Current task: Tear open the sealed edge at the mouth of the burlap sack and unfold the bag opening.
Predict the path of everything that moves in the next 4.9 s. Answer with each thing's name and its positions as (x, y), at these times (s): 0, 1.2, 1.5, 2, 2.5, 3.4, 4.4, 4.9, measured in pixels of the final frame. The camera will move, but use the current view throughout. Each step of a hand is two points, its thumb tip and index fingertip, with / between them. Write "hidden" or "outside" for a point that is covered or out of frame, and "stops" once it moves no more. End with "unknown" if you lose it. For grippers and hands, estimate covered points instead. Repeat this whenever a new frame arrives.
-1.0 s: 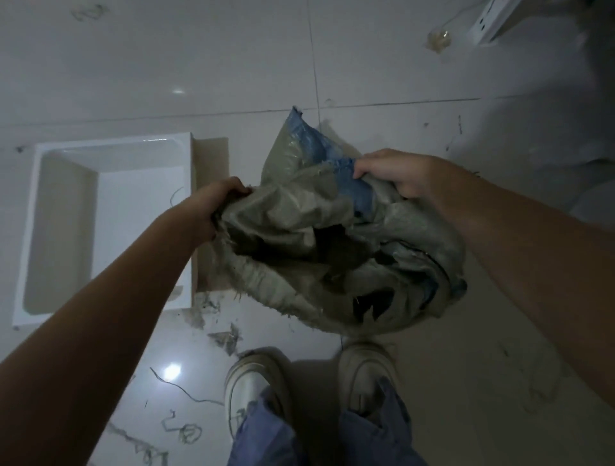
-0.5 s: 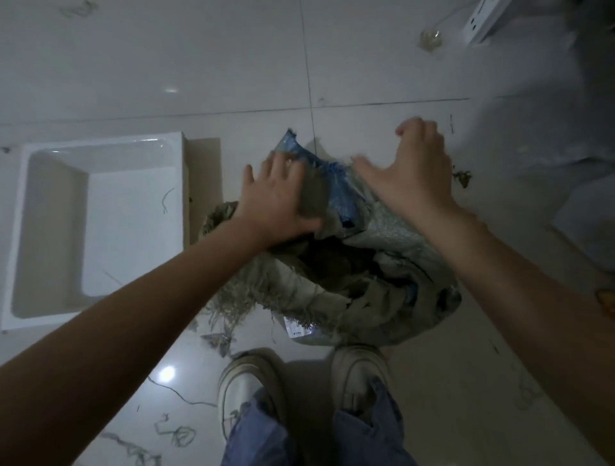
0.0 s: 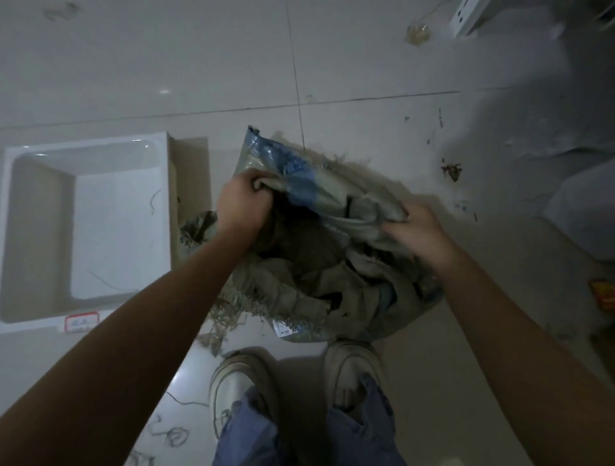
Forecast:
gray-green woven sack with blue patches: (317, 248) (319, 246) (317, 248) (308, 223) (307, 229) (310, 227) (340, 228) (322, 215)
left hand: (264, 186)/(270, 176) (277, 233)/(298, 182) (289, 224)/(328, 181) (253, 191)/(280, 139) (299, 252)/(297, 231) (309, 265)/(283, 214) (264, 210)/(298, 179) (294, 242)/(307, 204)
right hand: (376, 224)/(374, 215) (337, 224)/(395, 170) (371, 241)/(408, 195) (431, 201)/(406, 199) (302, 236)/(294, 217) (330, 268)/(307, 211) (358, 318)/(350, 270) (323, 223)/(328, 190)

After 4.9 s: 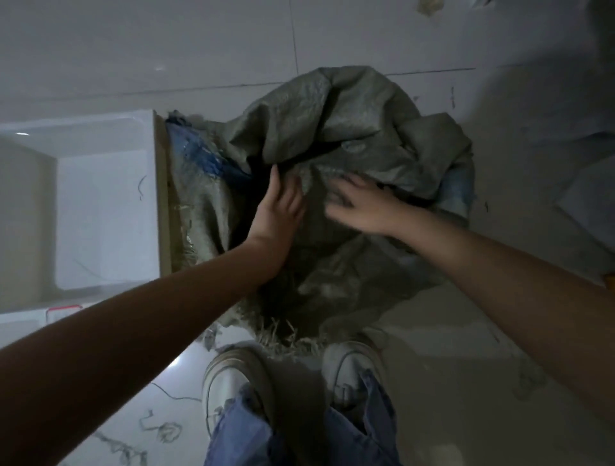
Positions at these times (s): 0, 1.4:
gray-green woven sack with blue patches: (322, 202) (318, 233)
left hand: (292, 231)/(306, 191) (257, 232)/(260, 183)
right hand: (323, 211)/(329, 175) (383, 225)/(397, 177)

